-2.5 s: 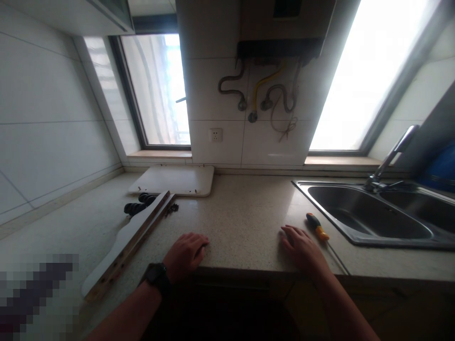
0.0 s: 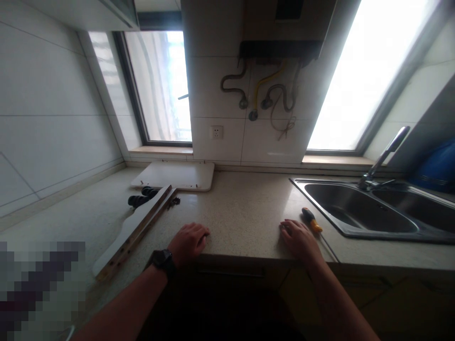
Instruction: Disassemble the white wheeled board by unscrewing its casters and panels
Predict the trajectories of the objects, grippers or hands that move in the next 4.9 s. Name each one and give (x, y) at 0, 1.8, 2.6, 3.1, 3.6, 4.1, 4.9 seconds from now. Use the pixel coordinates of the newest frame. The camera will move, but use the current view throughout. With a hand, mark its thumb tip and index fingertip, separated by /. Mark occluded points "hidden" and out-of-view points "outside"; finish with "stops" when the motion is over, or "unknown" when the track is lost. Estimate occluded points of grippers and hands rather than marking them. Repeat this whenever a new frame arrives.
left hand: (204, 239)/(210, 237) (204, 239)/(211, 236) (204, 239)/(211, 236) (204, 239)/(211, 236) (204, 239)/(210, 235) (204, 239)/(210, 235) (248, 275)/(242, 259)

